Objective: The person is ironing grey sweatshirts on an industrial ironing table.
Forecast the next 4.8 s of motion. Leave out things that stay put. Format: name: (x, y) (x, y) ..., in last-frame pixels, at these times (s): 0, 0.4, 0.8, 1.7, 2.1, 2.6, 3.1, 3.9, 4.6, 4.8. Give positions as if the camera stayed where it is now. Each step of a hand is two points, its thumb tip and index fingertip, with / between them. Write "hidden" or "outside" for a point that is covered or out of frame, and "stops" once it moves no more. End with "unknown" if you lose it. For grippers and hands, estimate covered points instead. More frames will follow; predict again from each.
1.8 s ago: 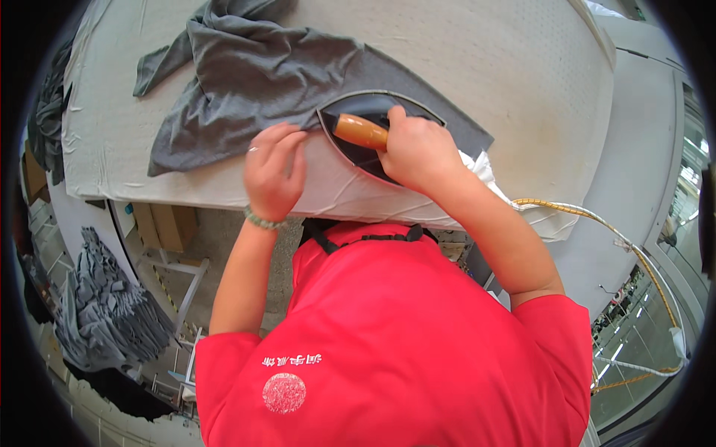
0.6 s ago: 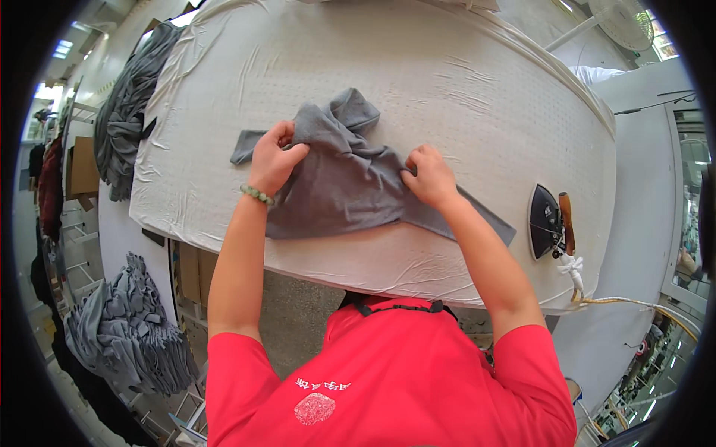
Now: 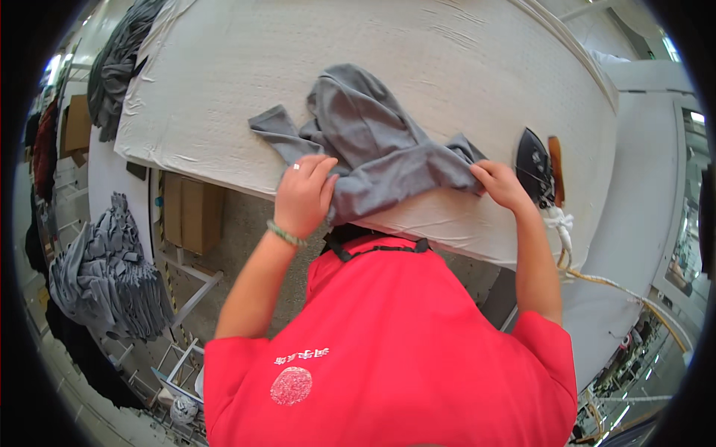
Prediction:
grey MERCI hooded sweatshirt: (369, 151) (370, 152) (366, 168) (352, 174) (347, 160) (324, 110) (347, 28) (545, 126) (406, 90) (396, 99)
left hand: (334, 177)/(333, 162) (321, 212)/(309, 204) (327, 234)/(321, 234) (262, 232)/(262, 225) (268, 239)/(268, 231) (186, 154)/(183, 145) unknown
right hand: (472, 169)/(471, 174) (468, 180)/(472, 180) (463, 190)/(461, 186) (455, 207)/(454, 200) (398, 116)/(393, 115) (466, 52)/(462, 44) (542, 202)/(542, 205) (530, 262)/(543, 262) (303, 144)/(308, 146) (217, 256)/(206, 250)

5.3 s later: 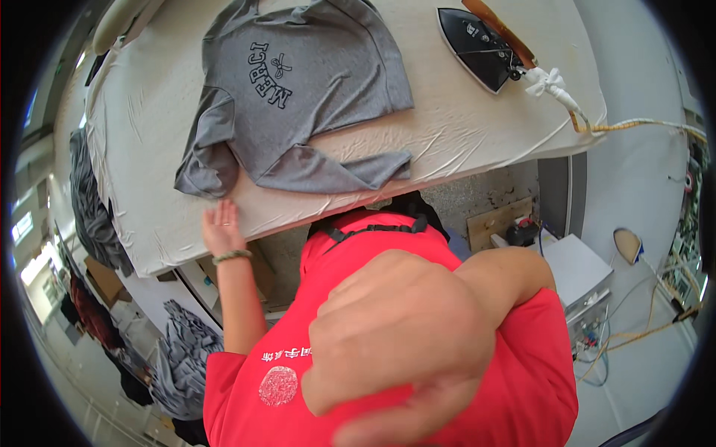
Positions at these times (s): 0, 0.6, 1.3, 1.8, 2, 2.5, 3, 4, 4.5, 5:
grey MERCI hooded sweatshirt: (302, 84) (302, 84) (302, 84) (312, 80) (318, 91) (310, 73) (308, 60) (330, 71) (330, 71) (337, 75)
left hand: (203, 210)/(215, 203) (256, 232)/(251, 234) (221, 24)/(225, 15) (331, 5)/outside (338, 23)/(338, 12) (341, 3)/outside outside outside outside (374, 11)/outside
right hand: (358, 440)/(337, 404) (403, 145)/(405, 130) (389, 23)/(398, 23) (366, 6)/(365, 15) (349, 10)/(350, 16) outside (361, 39)/(371, 49) (418, 110)/(431, 115) (415, 109)/(433, 112) outside/(371, 5)

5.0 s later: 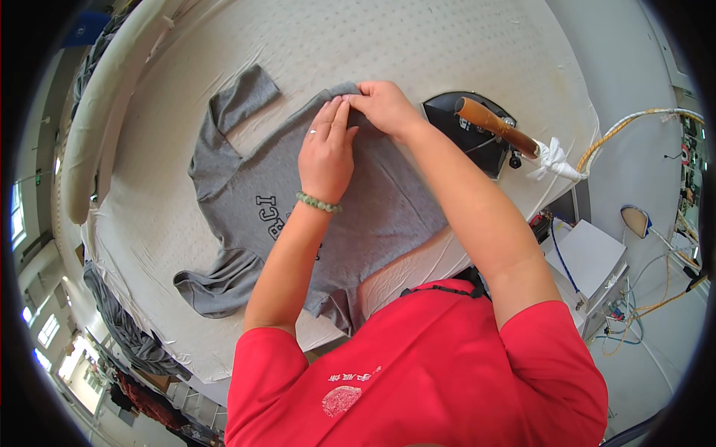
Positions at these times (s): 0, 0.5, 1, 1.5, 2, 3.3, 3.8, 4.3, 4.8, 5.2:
grey MERCI hooded sweatshirt: (341, 218) (343, 213) (338, 204) (340, 221) (313, 195) (314, 207) (306, 201) (318, 209) stops
left hand: (353, 124)/(347, 102) (355, 120)/(342, 92) (329, 94)/(326, 83) (361, 131)/(349, 107) (371, 137)/(350, 103) (342, 280)/(317, 282) (319, 316)/(314, 319) (438, 204)/(414, 175) (382, 273)/(373, 261) (391, 206)/(373, 186)
right hand: (340, 100)/(343, 104) (419, 228)/(431, 220) (414, 222)/(432, 210) (392, 155)/(402, 135) (353, 102)/(357, 102) (377, 206)/(375, 158) (387, 210)/(383, 166) (315, 125)/(315, 80) (407, 214)/(401, 175) (404, 175)/(407, 160)

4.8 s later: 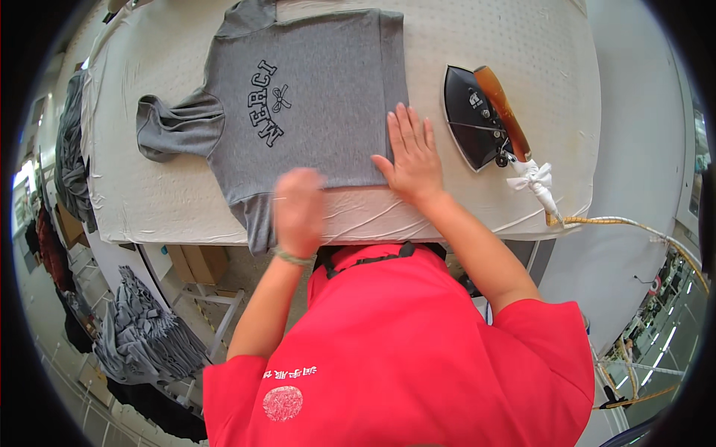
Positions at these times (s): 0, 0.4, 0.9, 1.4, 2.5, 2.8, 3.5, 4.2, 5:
grey MERCI hooded sweatshirt: (302, 103) (298, 108) (298, 105) (300, 106) (301, 107) (298, 105) (278, 121) (236, 152) (254, 128)
left hand: (320, 196)/(319, 177) (367, 136)/(363, 106) (385, 135)/(385, 105) (393, 144)/(393, 115) (388, 140)/(388, 111) (393, 137)/(390, 107) (238, 199)/(239, 206) (243, 194)/(243, 201) (239, 198)/(236, 191)
right hand: (376, 156)/(392, 116) (395, 121)/(404, 110) (393, 127)/(402, 124) (347, 74)/(363, 40) (394, 130)/(398, 128) (391, 146)/(400, 127) (251, 151)/(232, 144) (222, 143)/(220, 144) (302, 187)/(304, 184)

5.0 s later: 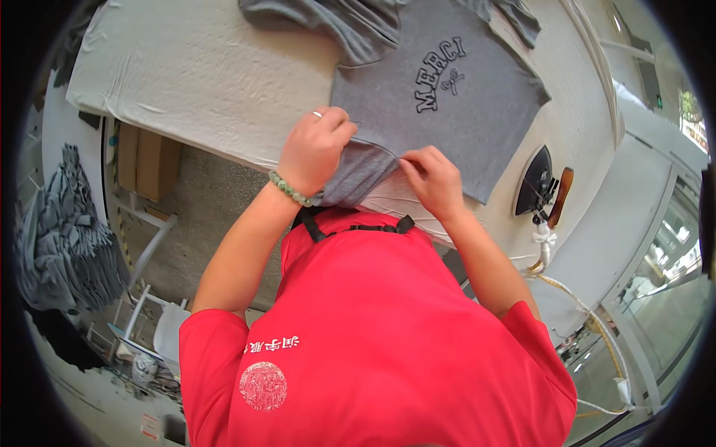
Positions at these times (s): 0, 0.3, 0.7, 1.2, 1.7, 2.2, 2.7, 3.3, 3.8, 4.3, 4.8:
grey MERCI hooded sweatshirt: (447, 95) (450, 96) (452, 100) (449, 98) (448, 93) (449, 100) (450, 96) (456, 83) (449, 83) (435, 92) (457, 76)
left hand: (344, 133)/(349, 124) (358, 142)/(356, 135) (361, 142)/(355, 135) (353, 135)/(342, 127) (349, 220)/(341, 221) (339, 124)/(331, 128) (331, 125)/(318, 132) (395, 19)/(399, 2) (386, 6)/(373, 1) outside outside
right hand: (411, 161)/(415, 160) (399, 159)/(404, 155) (393, 161)/(398, 156) (383, 158)/(391, 154) (334, 119)/(325, 82) (372, 144)/(372, 134) (352, 134)/(352, 117) (368, 115)/(356, 95) outside (502, 4)/outside (477, 26)/(479, 23)

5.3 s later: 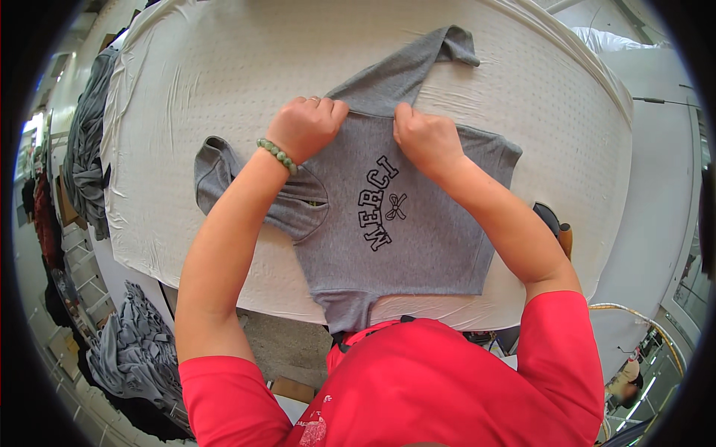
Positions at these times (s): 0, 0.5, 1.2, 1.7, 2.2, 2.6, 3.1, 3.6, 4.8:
grey MERCI hooded sweatshirt: (394, 207) (393, 207) (392, 208) (392, 208) (391, 209) (391, 225) (392, 208) stops
left hand: (329, 114)/(329, 117) (334, 112)/(335, 113) (324, 136)/(349, 112) (328, 133)/(358, 113) (322, 136)/(342, 110) (317, 136)/(334, 105) (335, 132)/(346, 111) (367, 120)/(364, 124) (308, 158)/(298, 143)
right hand: (399, 120)/(408, 125) (393, 118)/(404, 121) (379, 115)/(388, 118) (385, 115)/(395, 119) (371, 128)/(367, 110) (355, 159)/(357, 127) (402, 124)/(404, 117) (401, 121)/(409, 123) (333, 102)/(331, 96)

